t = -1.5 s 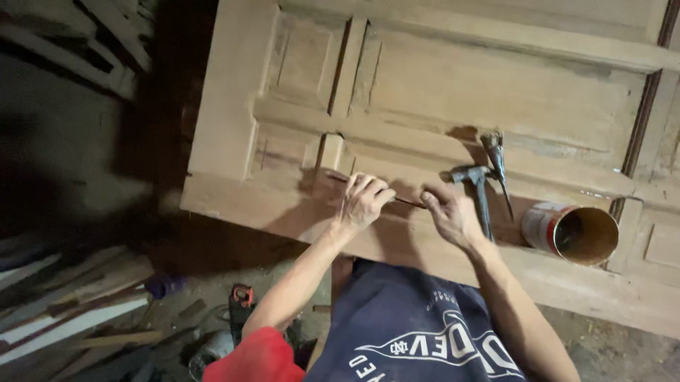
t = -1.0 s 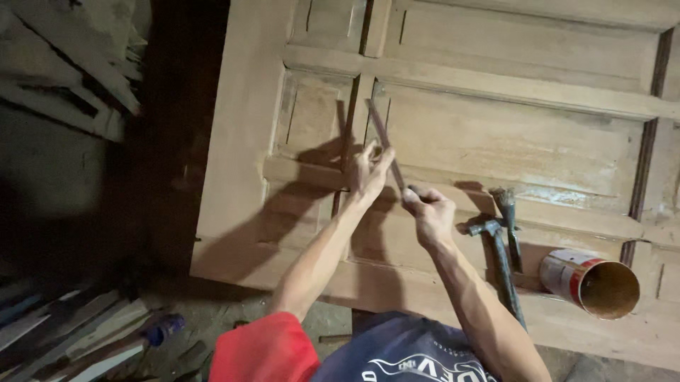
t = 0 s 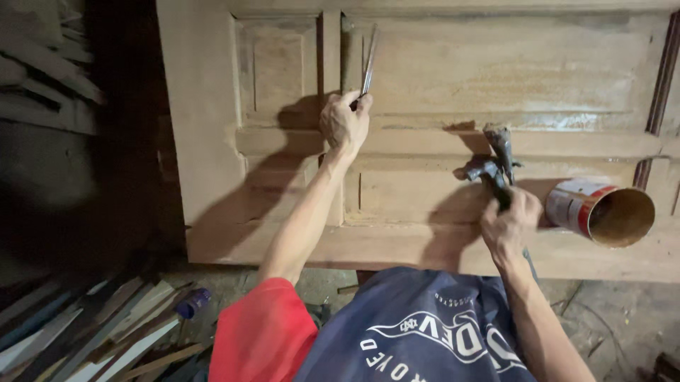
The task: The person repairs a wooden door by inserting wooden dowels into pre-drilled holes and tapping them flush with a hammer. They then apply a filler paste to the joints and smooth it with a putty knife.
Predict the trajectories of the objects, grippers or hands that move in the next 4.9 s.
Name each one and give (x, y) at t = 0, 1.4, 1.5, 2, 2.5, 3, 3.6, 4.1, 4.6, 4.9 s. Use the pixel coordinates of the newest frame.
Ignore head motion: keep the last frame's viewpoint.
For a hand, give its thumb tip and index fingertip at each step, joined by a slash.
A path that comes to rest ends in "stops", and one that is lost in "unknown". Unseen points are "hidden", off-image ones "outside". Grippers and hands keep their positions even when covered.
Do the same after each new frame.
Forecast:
thin dark wooden molding strip: (367, 76) (374, 102) (373, 103) (381, 84) (377, 90) (366, 86) (354, 91) (348, 90) (341, 68) (346, 69)
claw hammer: (506, 204) (429, 208) (422, 205) (396, 196) (398, 202) (416, 190) (426, 182) (415, 178) (412, 183) (418, 134)
left hand: (368, 98)/(359, 93) (377, 92)/(368, 61) (382, 92)/(370, 51) (383, 94)/(370, 53) (379, 89)/(369, 52) (367, 118)/(353, 100) (351, 107)/(348, 105) (351, 110)/(341, 100) (348, 113)/(338, 108) (355, 85)/(333, 68)
right hand: (496, 198)/(508, 186) (430, 197)/(422, 192) (419, 192)/(416, 188) (405, 178)/(397, 178) (406, 179)/(399, 171) (421, 172)/(411, 184) (411, 167)/(402, 174) (404, 166)/(398, 175) (402, 165)/(393, 168) (411, 117)/(407, 108)

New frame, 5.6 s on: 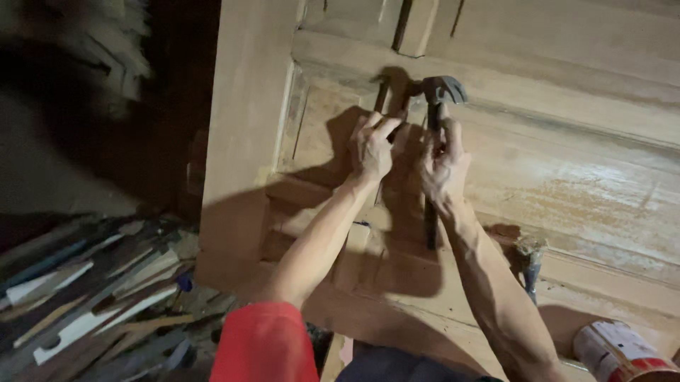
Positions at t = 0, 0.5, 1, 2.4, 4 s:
thin dark wooden molding strip: (397, 125) (396, 122) (395, 134) (388, 143) (406, 134)
claw hammer: (433, 151) (441, 150) (422, 160) (410, 170) (429, 226)
left hand: (391, 133)/(400, 116) (404, 122)/(393, 116) (401, 129)/(394, 122) (400, 128)/(379, 114) (408, 115)/(400, 85)
right hand: (445, 133)/(453, 111) (438, 132)/(445, 117) (427, 137)/(436, 120) (418, 139)/(428, 125) (419, 219)/(428, 207)

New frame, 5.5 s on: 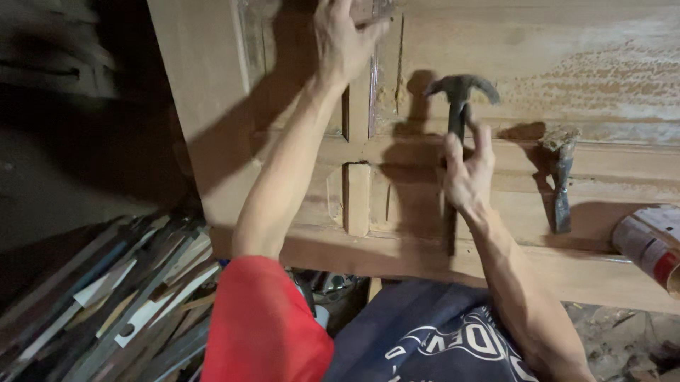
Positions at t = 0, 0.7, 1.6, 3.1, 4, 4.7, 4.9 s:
thin dark wooden molding strip: (375, 66) (384, 49) (357, 42) stops
claw hammer: (455, 151) (438, 149) (461, 150) (442, 146) (436, 151) (468, 163) (503, 160)
chisel with frayed handle: (562, 180) (562, 180) (562, 180) (562, 180) (485, 44) outside outside
left hand: (387, 37)/outside (378, 101)/(358, 35) outside outside (472, 62)/(479, 28) outside (463, 7)/outside
right hand: (451, 137)/(460, 120) (433, 166)/(429, 147) (461, 132)/(473, 113) (441, 117)/(446, 100) (468, 70)/(501, 55) (458, 156)/(465, 136) (500, 154)/(504, 129)

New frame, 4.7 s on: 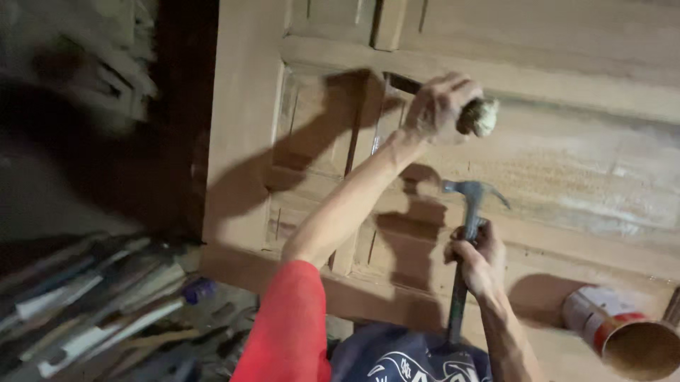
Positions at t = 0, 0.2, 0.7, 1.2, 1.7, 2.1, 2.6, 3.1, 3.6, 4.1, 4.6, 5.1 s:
claw hammer: (467, 246) (499, 249) (493, 236) (480, 238) (481, 226) (488, 214) (546, 217) (475, 204) (501, 237) (489, 246) (487, 242) (479, 242)
chisel with frayed handle: (441, 101) (445, 97) (446, 104) (448, 106) (439, 103) (435, 106) (432, 113) (425, 115) (456, 87) (368, 90) (388, 77) (389, 60)
left hand: (476, 113)/(475, 96) (471, 127)/(480, 99) (484, 122)/(483, 96) (484, 116)/(495, 86) (477, 121)/(482, 97) (483, 112)/(478, 95) (476, 113)/(468, 98) (467, 120)/(471, 107) (524, 106)/(505, 101) (412, 71)/(398, 53) (410, 74)/(403, 58) (396, 73)/(392, 58)
right hand: (457, 239)/(463, 223) (493, 243)/(497, 224) (494, 226)/(496, 211) (479, 224)/(482, 212) (499, 211)/(493, 196) (510, 204)/(500, 195) (491, 187)/(493, 171) (469, 176)/(471, 165) (508, 216)/(502, 207) (490, 225)/(483, 218) (490, 224)/(480, 217) (484, 221)/(477, 225)

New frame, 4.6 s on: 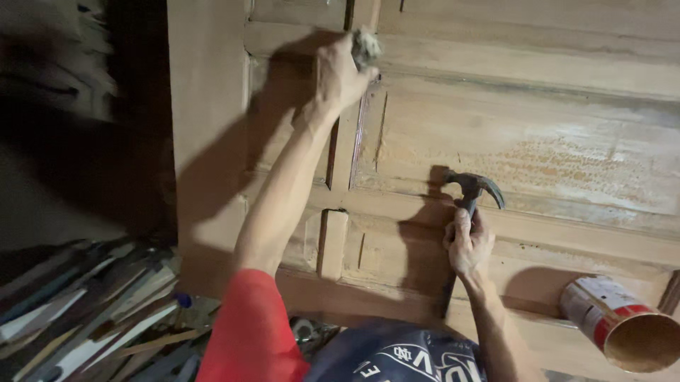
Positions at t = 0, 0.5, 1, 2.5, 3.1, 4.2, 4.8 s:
claw hammer: (463, 228) (460, 228) (460, 230) (578, 318) stops
chisel with frayed handle: (348, 66) (355, 46) (351, 46) (383, 294) outside (467, 352) (590, 339)
red and white tin can: (619, 324) (619, 324) (619, 324) (554, 274) (391, 310) (461, 263) (479, 283)
left hand: (375, 65)/(367, 49) (361, 65)/(356, 50) (363, 61)/(353, 50) (405, 234)/(407, 223) (355, 375)/(359, 373) (410, 301)/(409, 300) (468, 289)/(472, 266)
right hand: (462, 209)/(454, 203) (457, 207)/(451, 212) (454, 207)/(452, 215) (526, 281)/(556, 281) (393, 328)/(389, 317) (459, 254)/(460, 251) (454, 276)/(460, 274)

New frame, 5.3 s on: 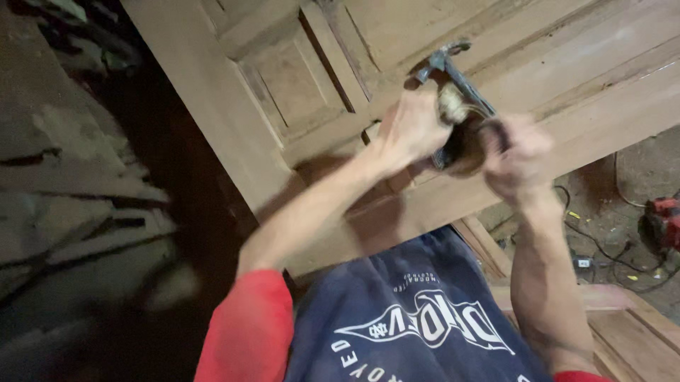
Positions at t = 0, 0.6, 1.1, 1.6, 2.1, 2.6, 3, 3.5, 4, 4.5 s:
claw hammer: (473, 95) (473, 95) (473, 95) (473, 95) (473, 95) (474, 138) (437, 150) (402, 142) (400, 152) (420, 141)
chisel with frayed handle: (441, 115) (524, 68) (489, 52) (487, 65) stops
red and white tin can: (467, 143) (573, 104) stops
small nail: hidden (464, 150) (456, 150) (454, 153) (441, 160) (343, 100) (355, 103) (355, 108) (358, 115) (345, 119)
left hand: (449, 118)/(452, 109) (535, 86)/(548, 55) (490, 70)/(510, 58) (450, 149)/(449, 134) (441, 164)/(437, 156) (350, 103)/(346, 89) (358, 106)/(357, 92) (354, 111)/(354, 100) (357, 117)/(353, 102) (348, 124)/(340, 102)
right hand: (489, 129)/(492, 127) (471, 150)/(472, 147) (457, 151)/(459, 147) (460, 161)/(461, 155) (448, 165)/(450, 159) (468, 155)/(484, 136) (428, 167)/(441, 152) (401, 155)/(411, 128) (401, 160)/(409, 138) (400, 150)/(407, 126)

